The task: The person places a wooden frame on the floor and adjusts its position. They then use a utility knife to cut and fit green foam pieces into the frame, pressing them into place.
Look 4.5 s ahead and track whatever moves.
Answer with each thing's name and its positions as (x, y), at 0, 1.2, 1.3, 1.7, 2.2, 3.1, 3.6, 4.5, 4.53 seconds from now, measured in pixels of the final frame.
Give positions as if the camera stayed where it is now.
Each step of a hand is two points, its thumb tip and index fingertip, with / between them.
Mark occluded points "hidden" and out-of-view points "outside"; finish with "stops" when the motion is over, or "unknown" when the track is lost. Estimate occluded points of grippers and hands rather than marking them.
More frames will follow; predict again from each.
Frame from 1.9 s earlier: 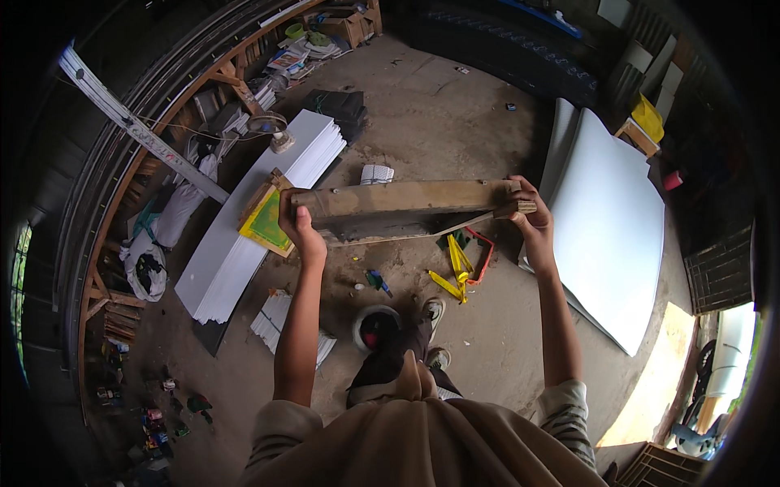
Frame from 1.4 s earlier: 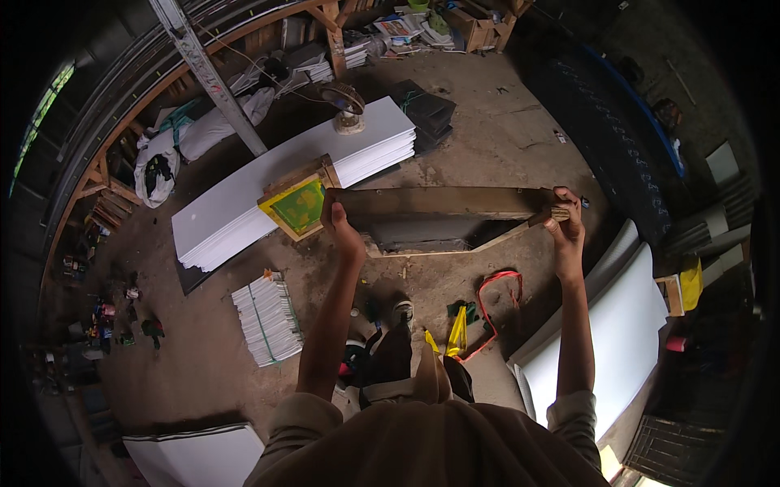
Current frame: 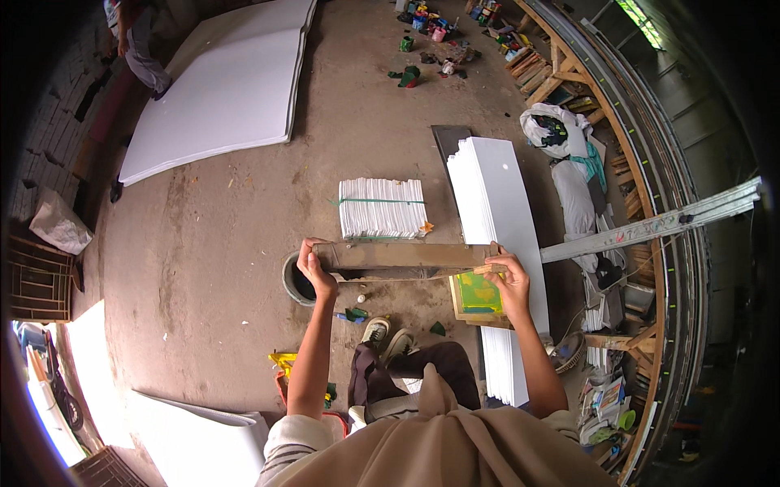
wooden frame with black screen: (406, 262) (411, 247) (408, 240) (402, 232) (401, 238) (401, 241) (398, 238) (402, 251) (402, 251)
left hand: (310, 253)/(324, 248) (353, 246)/(360, 242) (352, 231)/(349, 232) (373, 213)/(360, 203) (376, 256)/(364, 245) (369, 271)/(363, 260) (373, 261)/(358, 246) (367, 296)/(361, 283) (367, 296)/(361, 283)
right hand: (482, 276)/(486, 264) (446, 239)/(449, 236) (443, 224)/(445, 220) (431, 192)/(437, 183) (431, 230)/(440, 221) (437, 249)/(439, 240) (426, 258)/(435, 248) (433, 287)/(432, 281) (432, 286)/(432, 280)

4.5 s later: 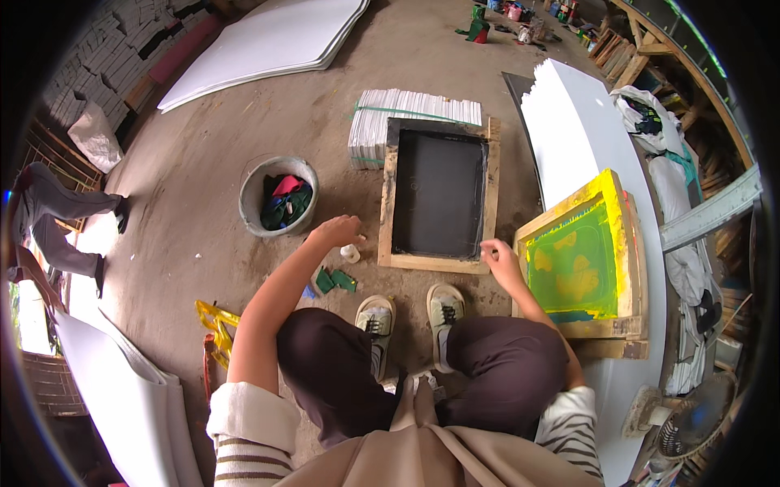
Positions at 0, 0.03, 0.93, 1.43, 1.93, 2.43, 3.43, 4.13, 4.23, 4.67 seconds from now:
left hand: (360, 245)/(357, 224) (359, 244)/(357, 223) (391, 231)/(378, 203) (396, 234)/(377, 211) (395, 235)/(375, 210) (399, 235)/(379, 210) (401, 234)/(384, 210) (399, 237)/(381, 212) (398, 237)/(380, 212) (393, 224)/(375, 189)
right hand: (482, 255)/(484, 245) (482, 253)/(483, 243) (398, 260)/(405, 251) (395, 259)/(405, 251) (395, 254)/(404, 253) (396, 261)/(403, 254) (399, 256)/(406, 252) (402, 256)/(406, 252) (401, 256)/(405, 253) (459, 232)/(455, 230)

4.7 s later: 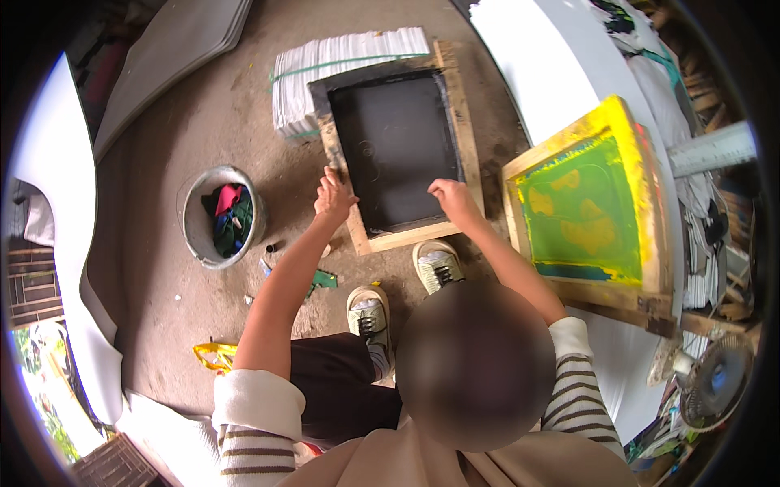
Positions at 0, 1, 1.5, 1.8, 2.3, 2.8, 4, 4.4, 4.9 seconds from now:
left hand: (357, 202)/(325, 168) (458, 225)/(453, 215) (465, 223)/(457, 219) (458, 220)/(453, 217) (456, 215)/(450, 213) (459, 220)/(457, 218) (453, 221)/(445, 221) (452, 218)/(451, 215) (459, 220)/(453, 217)
right hand: (435, 193)/(430, 192) (472, 222)/(478, 210) (472, 223)/(478, 211) (462, 222)/(477, 205) (463, 225)/(478, 206) (464, 227)/(475, 205) (456, 226)/(472, 205) stops

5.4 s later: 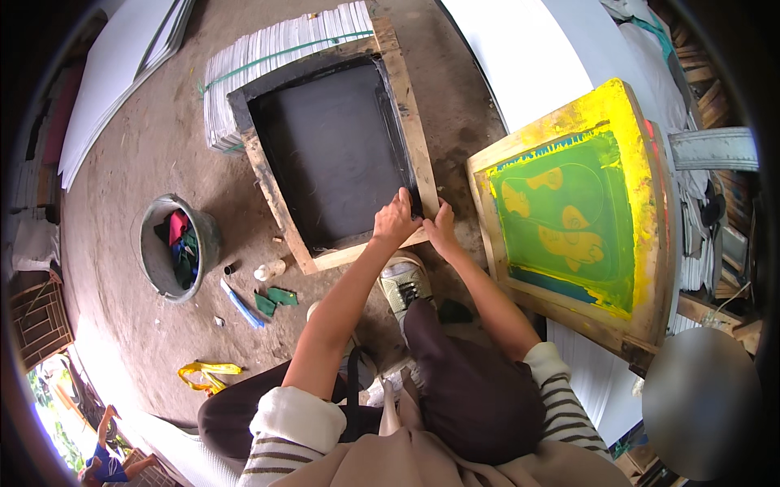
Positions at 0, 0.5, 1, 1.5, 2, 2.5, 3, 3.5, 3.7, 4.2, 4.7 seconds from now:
left hand: (419, 218)/(408, 202) (415, 219)/(407, 219) (411, 224)/(405, 222) (415, 219)/(415, 218) (422, 218)/(416, 208) (419, 214)/(408, 214) (414, 217)/(407, 217) (394, 210)/(384, 216) (394, 208)/(385, 211) (398, 202)/(392, 189) (412, 199)/(401, 195)
right hand: (422, 220)/(437, 196) (420, 224)/(439, 198) (418, 227)/(437, 203) (419, 225)/(437, 200) (420, 223)/(435, 200) (420, 217)/(435, 197) (421, 223)/(436, 201) (419, 223)/(434, 199) (418, 221)/(435, 197) (420, 210)/(431, 178) (420, 212)/(434, 179)

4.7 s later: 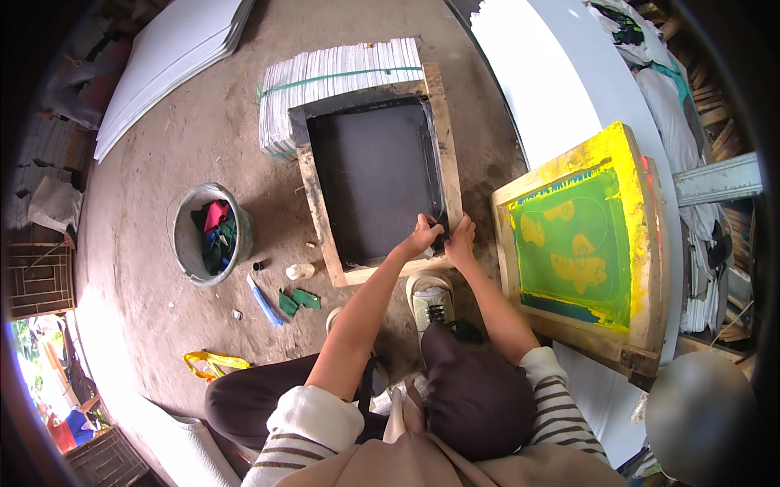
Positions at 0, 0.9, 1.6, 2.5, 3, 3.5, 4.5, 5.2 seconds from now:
strip of black tape: (438, 234) (437, 235) (435, 227) (438, 225) (438, 227) (435, 225) (439, 224) (442, 217)
left hand: (442, 226)/(432, 222) (430, 225)/(423, 234) (428, 223)/(422, 228) (438, 210)/(428, 229) (434, 213)/(425, 223) (427, 218)/(421, 226) (444, 214)/(430, 217) (443, 197)/(428, 210)
right hand: (446, 240)/(462, 210) (449, 242)/(465, 220) (447, 237)/(467, 209) (448, 228)/(463, 198) (454, 231)/(466, 205) (450, 228)/(465, 204) (447, 231)/(464, 202) (446, 221)/(463, 195)

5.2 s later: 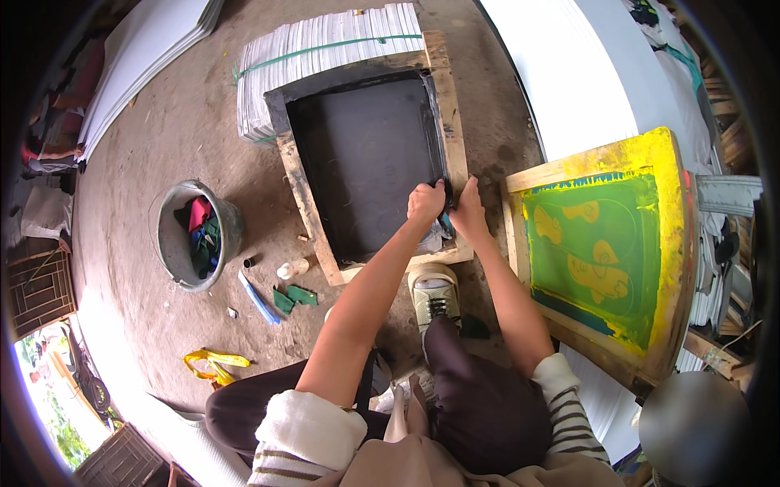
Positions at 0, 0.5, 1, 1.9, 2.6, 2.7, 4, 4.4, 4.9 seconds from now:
strip of black tape: (444, 201) (447, 203) (440, 203) (432, 190) (442, 191) (440, 194) (406, 184) (433, 170) (451, 153)
left hand: (445, 179)/(429, 192) (447, 181)/(434, 196) (440, 184)/(433, 197) (421, 181)/(417, 194) (441, 164)/(434, 191) (440, 163)/(434, 187) (403, 182)/(399, 171) (305, 123)/(290, 93) (292, 104)/(286, 79)
right hand: (448, 205)/(467, 176) (447, 206)/(470, 171) (451, 197)/(468, 171) (447, 192)/(469, 173) (459, 167)/(463, 162) (459, 162)/(462, 162) (453, 177)/(459, 165) (430, 149)/(430, 156) (440, 147)/(437, 152)

